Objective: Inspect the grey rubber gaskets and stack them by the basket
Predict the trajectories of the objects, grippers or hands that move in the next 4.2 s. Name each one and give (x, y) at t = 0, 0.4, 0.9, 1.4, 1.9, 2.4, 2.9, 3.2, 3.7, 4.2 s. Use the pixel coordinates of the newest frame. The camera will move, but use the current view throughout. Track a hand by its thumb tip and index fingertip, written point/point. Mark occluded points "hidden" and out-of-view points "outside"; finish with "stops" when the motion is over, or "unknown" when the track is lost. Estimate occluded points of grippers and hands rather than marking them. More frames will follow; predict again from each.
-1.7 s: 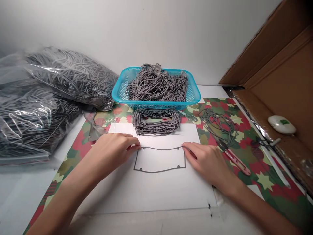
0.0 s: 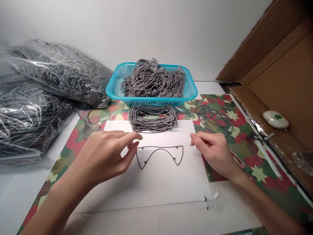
grey rectangular rubber gasket: (160, 151) (159, 151) (160, 152) (163, 152) (172, 150) (159, 125) (154, 118) hidden hidden hidden
right hand: (192, 136)/(197, 154) (183, 145)/(183, 150) (183, 146)/(183, 151) (188, 138)/(187, 142) (194, 128)/(194, 131) (176, 111)/(179, 109) (174, 113)/(169, 113) (188, 119)/(180, 119) (204, 123)/(208, 128) (204, 121)/(209, 125)

